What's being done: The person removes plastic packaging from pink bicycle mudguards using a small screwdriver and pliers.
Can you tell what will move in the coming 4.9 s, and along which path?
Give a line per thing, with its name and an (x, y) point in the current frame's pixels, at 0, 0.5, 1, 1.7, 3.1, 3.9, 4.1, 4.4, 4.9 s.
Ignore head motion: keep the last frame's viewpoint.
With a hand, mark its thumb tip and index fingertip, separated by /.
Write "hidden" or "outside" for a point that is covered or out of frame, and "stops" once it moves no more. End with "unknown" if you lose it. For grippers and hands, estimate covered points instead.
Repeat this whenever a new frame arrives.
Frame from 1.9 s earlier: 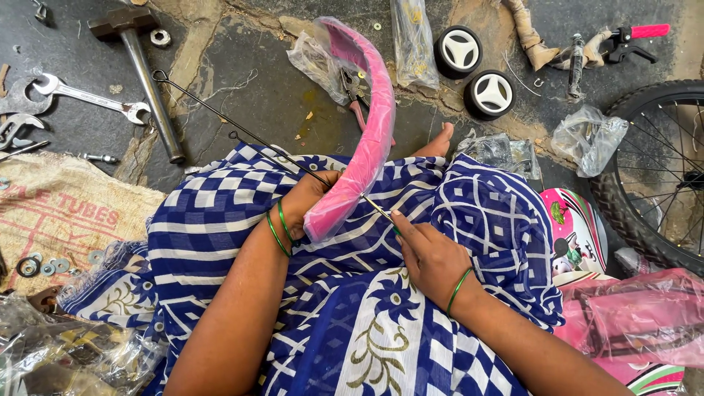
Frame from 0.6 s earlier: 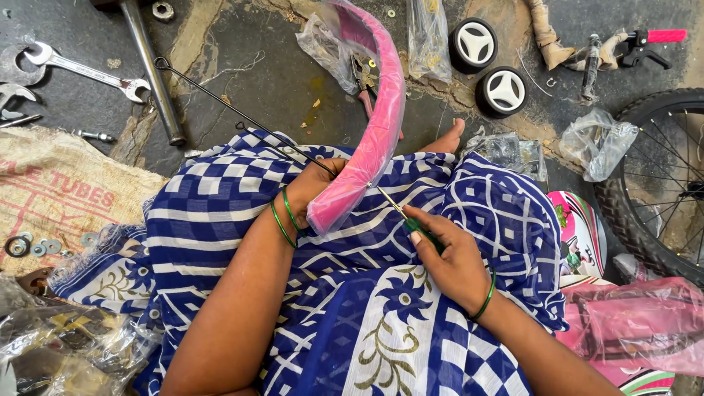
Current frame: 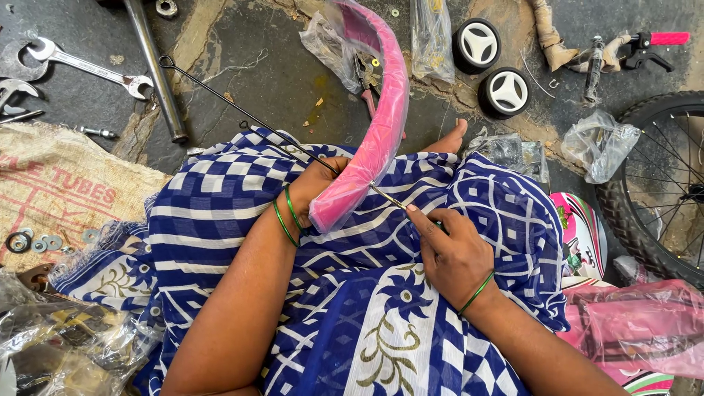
right hand: (424, 234)/(409, 207) (425, 233)/(409, 204) (420, 236)/(403, 207) (402, 227)/(400, 208) (411, 238)/(398, 202) stops

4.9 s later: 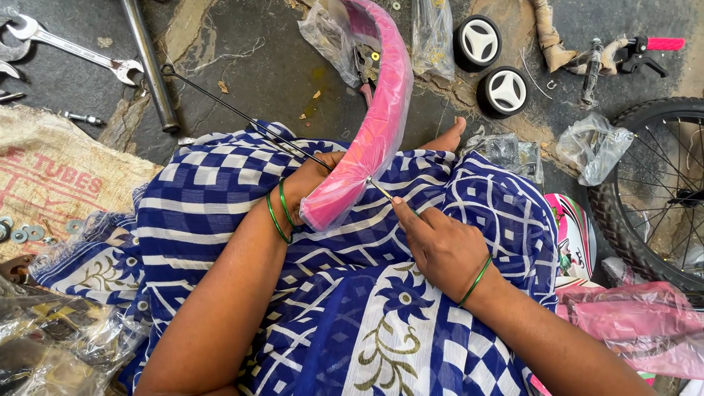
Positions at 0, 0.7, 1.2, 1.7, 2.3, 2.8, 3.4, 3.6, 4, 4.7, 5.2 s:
pink mudguard in plastic wrap with wire stays: (387, 114) (386, 115) (391, 111) (382, 84) (359, 128) (451, 47) outside (405, 2) (426, 15) (408, 18) (415, 13)
small green-handled screwdriver: (401, 209) (408, 210) (365, 97) outside outside stops
left hand: (359, 180)/(368, 168) (364, 183)/(373, 170) (380, 178)/(370, 191) (392, 237)/(386, 209) (275, 178)/(296, 176) (283, 170)/(297, 158) (452, 49)/outside (435, 35)/(432, 40) (430, 57)/(434, 61) (426, 66)/(425, 77) (430, 54)/(417, 29)
right hand: (409, 233)/(395, 199) (407, 222)/(404, 202) (396, 120)/(360, 70) (58, 116)/(38, 42) (475, 109)/(457, 109) (536, 19)/outside (403, 158)/(388, 145) (398, 161)/(383, 144) (433, 113)/(461, 74) (433, 97)/(447, 93) (432, 108)/(446, 91)

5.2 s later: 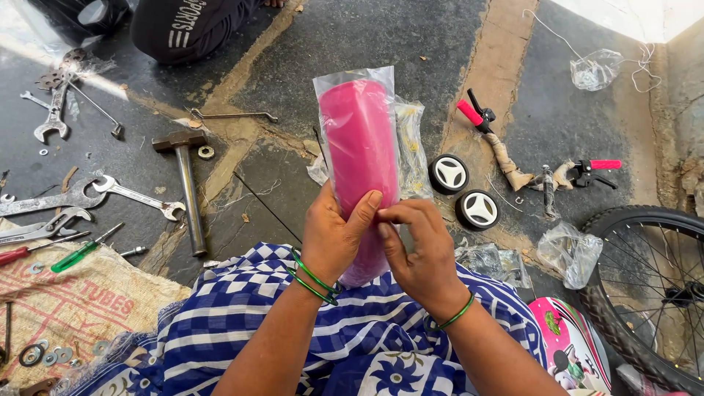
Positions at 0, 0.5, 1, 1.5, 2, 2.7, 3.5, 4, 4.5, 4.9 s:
pink mudguard in plastic wrap with wire stays: (362, 174) (369, 172) (364, 173) (365, 174) (358, 170) (287, 161) (284, 162) (310, 168) (322, 169) (337, 170)
left hand: (374, 196)/(367, 180) (385, 201)/(373, 191) (383, 200)/(372, 193) (394, 210)/(378, 195) (382, 200)/(373, 193) (299, 183)/(288, 159) (298, 195)/(284, 160) (319, 196)/(315, 168) (344, 204)/(339, 193) (368, 216)/(358, 209)
right hand: (382, 226)/(388, 215) (388, 218)/(399, 215) (392, 222)/(400, 215) (393, 221)/(405, 214) (393, 221)/(400, 215) (358, 237)/(367, 222) (362, 225)/(363, 228) (368, 209)/(371, 205) (361, 217)/(371, 200) (379, 210)/(387, 205)

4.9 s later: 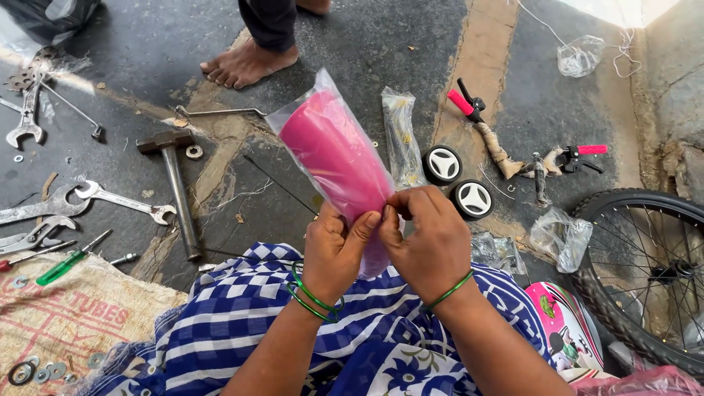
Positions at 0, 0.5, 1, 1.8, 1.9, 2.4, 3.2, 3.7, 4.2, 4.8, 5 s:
pink mudguard in plastic wrap with wire stays: (343, 171) (353, 173) (359, 176) (354, 180) (354, 181) (361, 185) (369, 174) (370, 177) (374, 178) stops
left hand: (376, 216)/(364, 209) (386, 213)/(378, 209) (380, 212)/(375, 209) (391, 212)/(385, 216) (391, 212)/(385, 218) (398, 216)/(390, 219) (389, 207)/(377, 225) (394, 221)/(362, 243) (384, 212)/(391, 212) (393, 216)/(394, 218) (392, 217)/(396, 221)
right hand: (388, 210)/(395, 204) (401, 205)/(406, 196) (418, 190)/(421, 185) (396, 221)/(405, 211) (396, 221)/(404, 212) (407, 239)/(418, 232) (411, 241)/(403, 222) (411, 225)/(411, 210) (408, 223)/(409, 211) (405, 231)/(411, 229) (402, 221)/(410, 223)

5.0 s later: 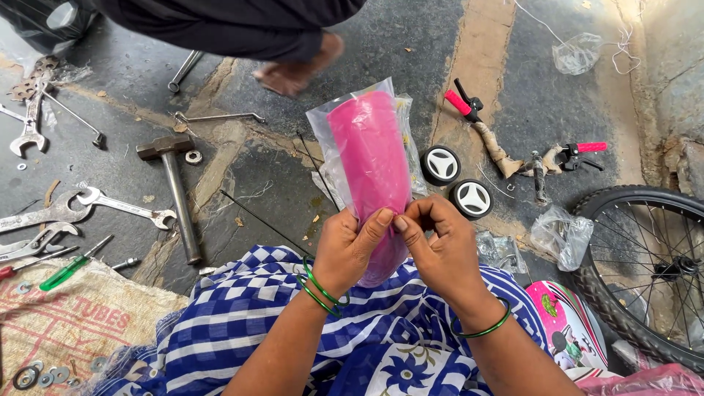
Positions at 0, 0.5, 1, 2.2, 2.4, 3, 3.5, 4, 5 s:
pink mudguard in plastic wrap with wire stays: (373, 178) (377, 178) (370, 176) (377, 176) (380, 172) (379, 173) (385, 178) (387, 179) (394, 160)
left hand: (387, 215)/(392, 219) (387, 217)/(389, 216) (386, 220)/(391, 225) (374, 208)/(385, 208) (378, 207)/(386, 209) (388, 215)/(394, 209) (384, 210)/(396, 208) (397, 209)/(394, 222) (408, 193)/(405, 176)
right hand: (397, 218)/(406, 220) (406, 211)/(413, 215) (407, 210)/(415, 204) (405, 221)/(403, 227) (408, 219)/(411, 223) (404, 219)/(404, 219) (399, 231)/(410, 205) (404, 238)/(413, 215) (431, 228)/(425, 215)

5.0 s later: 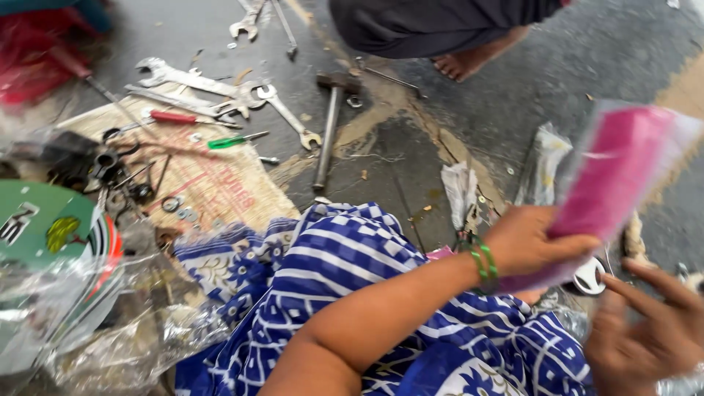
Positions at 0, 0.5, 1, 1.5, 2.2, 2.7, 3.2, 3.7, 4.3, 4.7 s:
pink mudguard in plastic wrap with wire stays: (583, 209) (466, 280) hidden hidden hidden hidden (538, 273) (636, 283) (562, 372) (548, 372)
small green-handled screwdriver: (235, 140) (235, 140) (235, 140) (283, 152) (274, 163) (276, 159) (347, 74) outside outside outside
left hand: (585, 246)/(579, 230) (548, 326)/(553, 308) (468, 325)/(477, 317) (469, 356)/(477, 347) (475, 379)/(480, 365) (498, 367)/(505, 355) (597, 272)/(610, 262) (622, 300)/(615, 295) outside/(595, 386) outside
right hand: (602, 291)/(606, 276) (292, 200)/(285, 178) (283, 158)/(280, 137) (303, 176)/(297, 158) (312, 193)/(309, 183) (308, 191)/(301, 177) (451, 125)/(445, 105) outside outside outside

